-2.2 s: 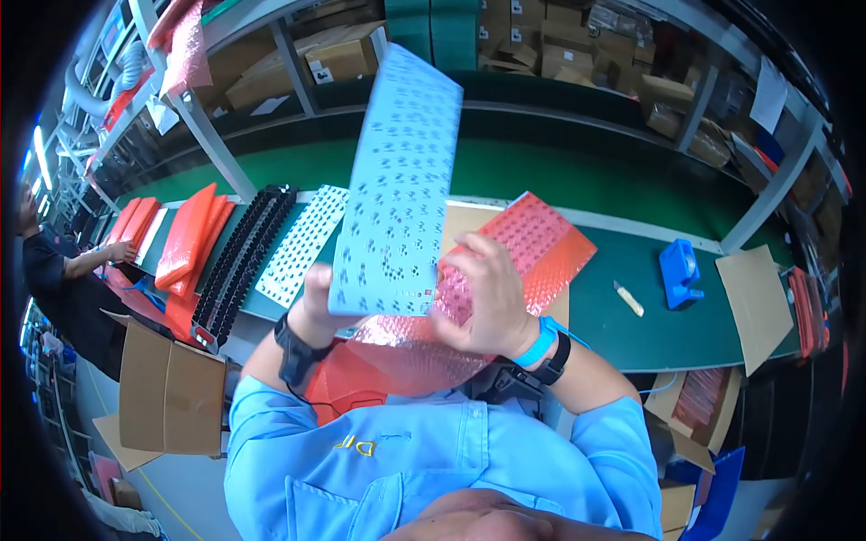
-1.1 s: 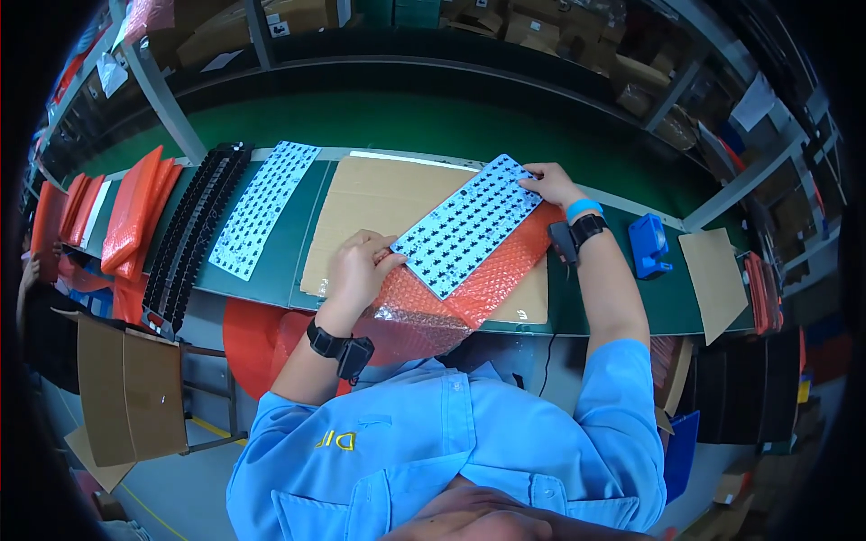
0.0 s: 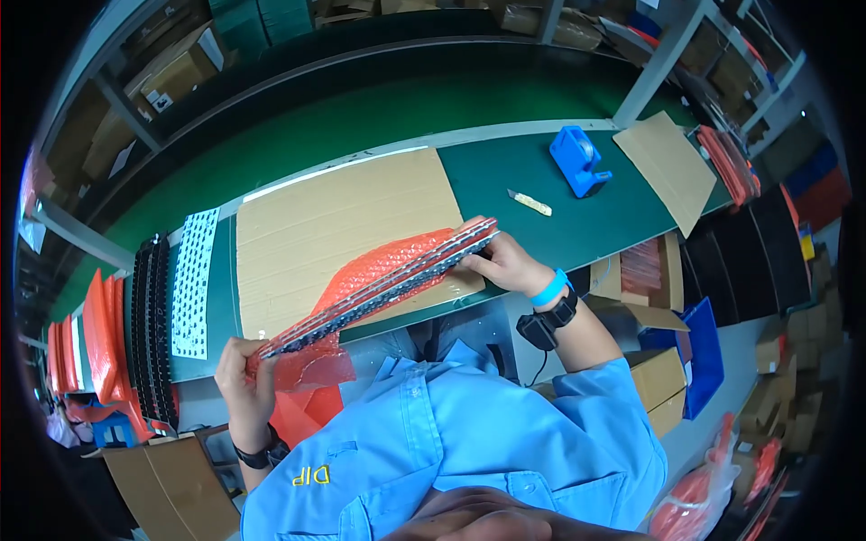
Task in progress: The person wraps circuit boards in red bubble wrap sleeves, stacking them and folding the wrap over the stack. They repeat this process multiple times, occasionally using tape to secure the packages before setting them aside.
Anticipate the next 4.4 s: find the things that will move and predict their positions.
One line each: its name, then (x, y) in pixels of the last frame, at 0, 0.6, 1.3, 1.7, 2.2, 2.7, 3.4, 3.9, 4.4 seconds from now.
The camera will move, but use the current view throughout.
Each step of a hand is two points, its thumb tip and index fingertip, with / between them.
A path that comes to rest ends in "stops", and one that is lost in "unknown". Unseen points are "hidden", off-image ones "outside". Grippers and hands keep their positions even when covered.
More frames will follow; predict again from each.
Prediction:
white keyboard circuit board: (379, 295) (371, 293) (381, 291) (373, 293) (475, 60) (370, 216) (366, 218) (366, 218) hidden
white keyboard circuit board: (192, 283) (192, 283) (192, 283) (192, 283) (192, 283) (192, 283) (199, 278) (244, 253) (392, 183)
stack of circuit boards in red bubble wrap: (372, 284) (367, 282) (378, 279) (364, 285) (472, 75) (353, 245) (350, 254) stops
long red bubble wrap strip: (311, 365) (313, 373) (315, 371) (305, 376) (365, 263) (355, 347) (347, 350) stops
left hand: (272, 354)/(263, 353) (272, 351)/(261, 348) (269, 350)/(260, 346) (263, 344)/(252, 334) (311, 380)/(311, 374) (320, 378)/(331, 370) (207, 314)/(176, 295) (208, 329)/(230, 293) (316, 283)/(304, 259)
right hand: (463, 258)/(455, 232) (456, 257)/(455, 223) (461, 247)/(456, 220) (474, 242)/(470, 220) (537, 10)/outside (350, 296)/(349, 273) (345, 307)/(339, 270) (370, 243)/(374, 184) (423, 104)/(428, 95)

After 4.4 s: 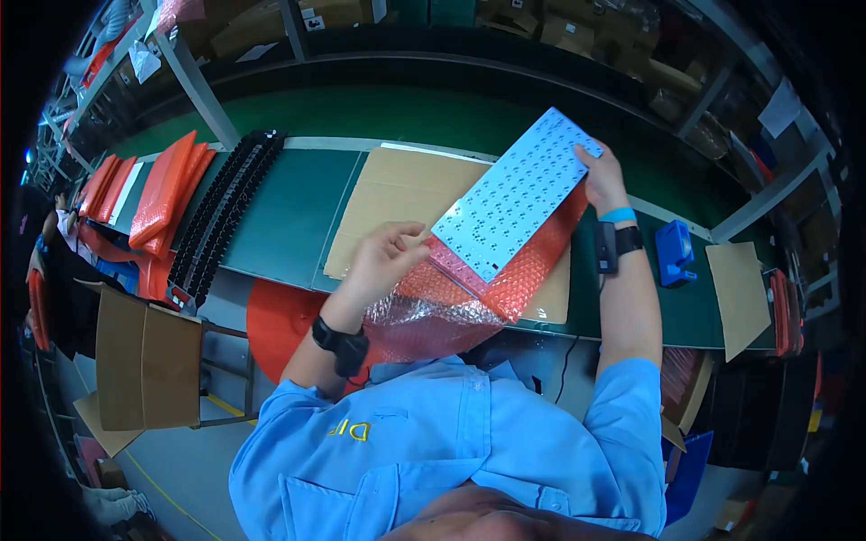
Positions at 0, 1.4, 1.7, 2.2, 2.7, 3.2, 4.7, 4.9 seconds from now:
white keyboard circuit board: (514, 196) (517, 205) (488, 258) (486, 281) (491, 286) (479, 278) (605, 262) (606, 267)
stack of circuit boards in red bubble wrap: (517, 257) (527, 213) (490, 240) (512, 264) (520, 268) (495, 260) (594, 248) (595, 256)
long red bubble wrap strip: (426, 318) (427, 325) (365, 322) (368, 327) (372, 330) (366, 330) (414, 312) (414, 313)
left hand: (425, 247)/(421, 222) (423, 268)/(418, 250) (372, 259)/(364, 245) (354, 281)/(350, 261) (359, 291)/(349, 270) (356, 278)/(353, 259) (362, 300)/(365, 299) (359, 298)/(361, 296)
right hand: (573, 142)/(577, 137) (573, 130)/(574, 127) (602, 252)/(608, 223) (562, 278)/(575, 255) (580, 288)/(579, 263) (563, 285)/(571, 252) (715, 241)/(719, 198) (716, 242)/(720, 200)

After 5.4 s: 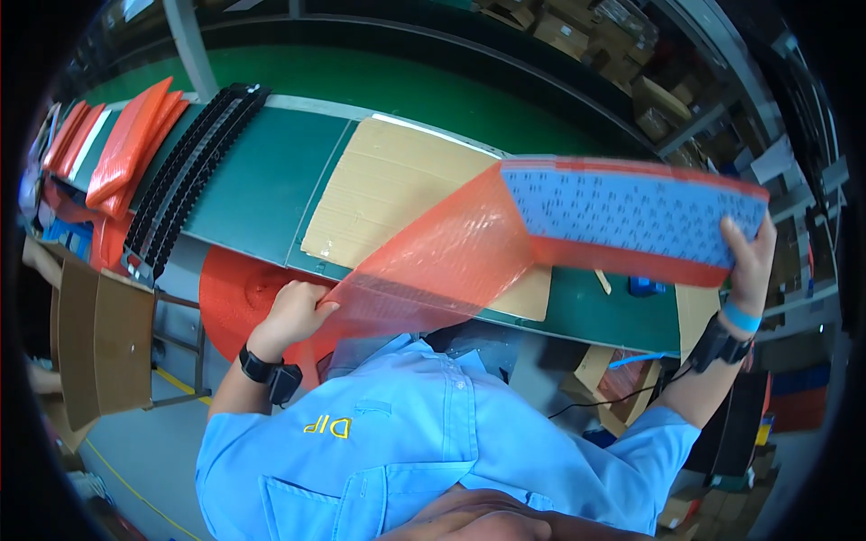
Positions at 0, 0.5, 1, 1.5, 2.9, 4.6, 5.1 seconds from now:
stack of circuit boards in red bubble wrap: (633, 219) (543, 210) (503, 211) (496, 215) (453, 275) (466, 273) (466, 272)
long red bubble wrap strip: (433, 264) (436, 285) (402, 311) (414, 301) (340, 300) stops
left hand: (335, 308)/(323, 307) (372, 314)/(386, 306) (326, 355)/(346, 350) (408, 239)/(396, 229) (317, 272)/(311, 255) (314, 269)/(300, 245) (312, 269)/(299, 244)
right hand: (727, 222)/(731, 196) (512, 202)/(518, 184) (431, 254)/(451, 224) (463, 226)/(465, 212) (534, 308)/(565, 288) (532, 302)/(550, 297) (533, 301)/(550, 299)

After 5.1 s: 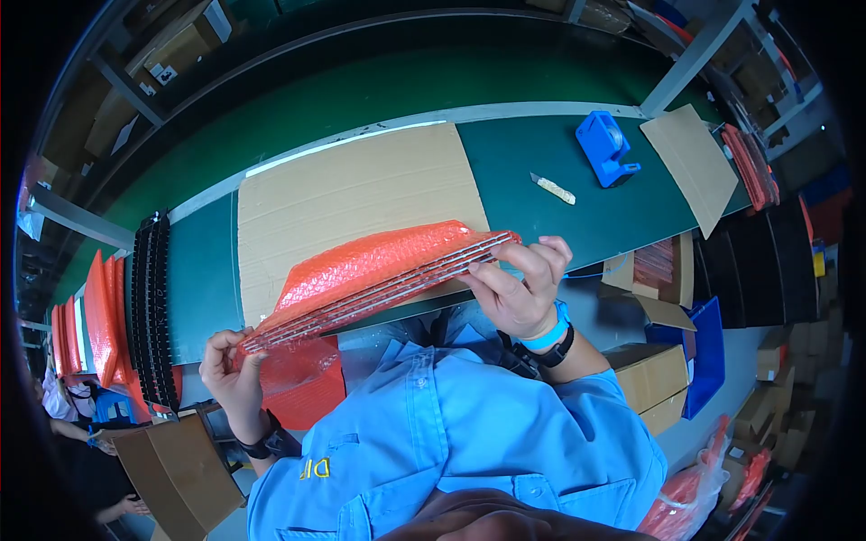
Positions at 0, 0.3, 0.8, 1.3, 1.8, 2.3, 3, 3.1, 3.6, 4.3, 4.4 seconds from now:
stack of circuit boards in red bubble wrap: (376, 284) (377, 284) (375, 286) (364, 285) (391, 214) (407, 183) stops
long red bubble wrap strip: (298, 362) (298, 362) (298, 365) (296, 361) (313, 355) (352, 308) stops
left hand: (260, 349)/(236, 337) (260, 349)/(237, 336) (261, 348)/(238, 337) (263, 337)/(239, 329) (277, 277)/(259, 258) (327, 250)/(311, 234) (328, 290)/(320, 256) (336, 279)/(338, 252) (337, 245)/(327, 234) (310, 354)/(289, 343) (310, 362)/(289, 352)
right hand: (469, 272)/(474, 268) (467, 271)/(472, 268) (463, 272)/(471, 256) (464, 262)/(476, 232) (460, 113)/(458, 98) (366, 273)/(364, 248) (390, 265)/(367, 240) (405, 292)/(375, 271) (420, 318)/(419, 314) (390, 255)/(384, 228) (394, 256)/(387, 227)

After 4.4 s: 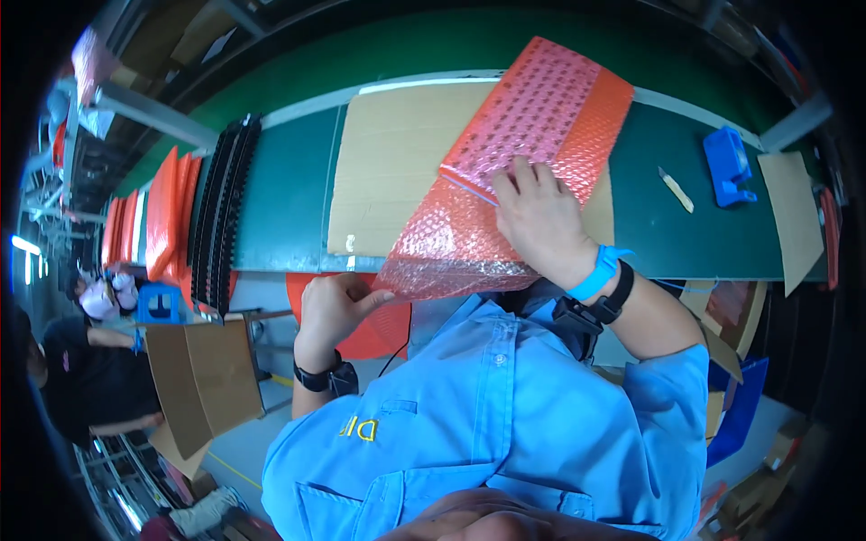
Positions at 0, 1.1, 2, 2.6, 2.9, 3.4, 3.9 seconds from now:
long red bubble wrap strip: (447, 248) (360, 348) (403, 303) (415, 396) (405, 368) (385, 343) (430, 315)
left hand: (385, 298)/(364, 282) (318, 317)/(311, 303) (306, 249)/(310, 239) (372, 402)/(369, 402) (346, 344)/(345, 353) (364, 391)/(365, 373) (332, 363)/(334, 358)
right hand: (505, 209)/(505, 177) (419, 343)/(372, 312) (480, 336)/(461, 339) (471, 335)/(450, 340) (437, 284)/(419, 281) (413, 246)/(412, 234) (449, 251)/(438, 218)

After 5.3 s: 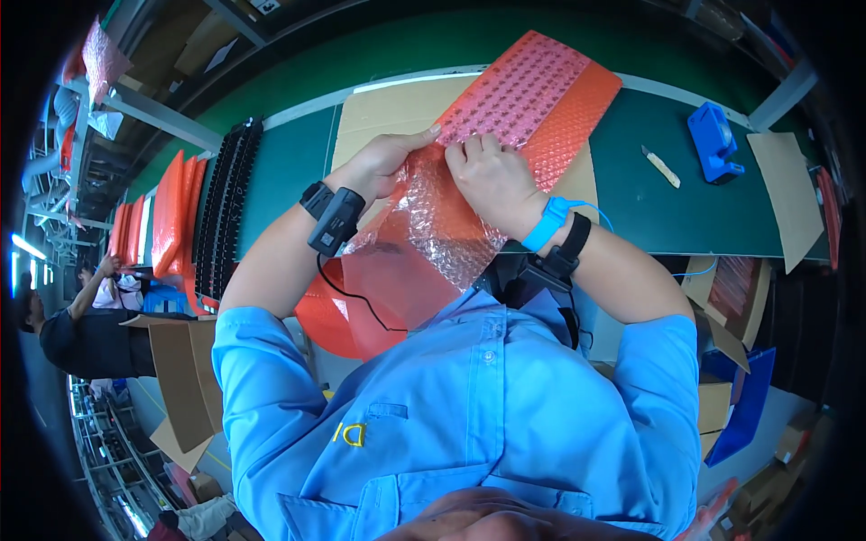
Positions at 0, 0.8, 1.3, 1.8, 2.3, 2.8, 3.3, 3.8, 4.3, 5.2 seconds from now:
stack of circuit boards in red bubble wrap: (530, 111) (524, 105) (488, 144) (494, 138) (498, 136) (502, 136) (501, 137) (500, 139) (471, 145) (511, 122)
long red bubble wrap strip: (426, 237) (411, 242) (379, 281) (378, 278) (382, 276) (385, 280) (385, 281) (386, 281) (389, 279) (439, 256)
left hand: (435, 128)/(452, 139) (420, 141)/(406, 140) (381, 243)/(359, 232) (386, 258)/(363, 246) (387, 257)/(361, 246) (388, 259)/(365, 245) (391, 259)/(366, 244) (391, 258)/(367, 244) (379, 186)/(374, 192) (476, 166)/(471, 147)
right hand: (472, 166)/(468, 152) (474, 186)/(475, 165) (540, 156)/(538, 116) (551, 147)/(545, 133) (552, 150)/(545, 132) (550, 146)/(546, 130) (550, 146)/(544, 131) (553, 145)/(539, 119) (506, 190)/(501, 137) (494, 181)/(497, 166)

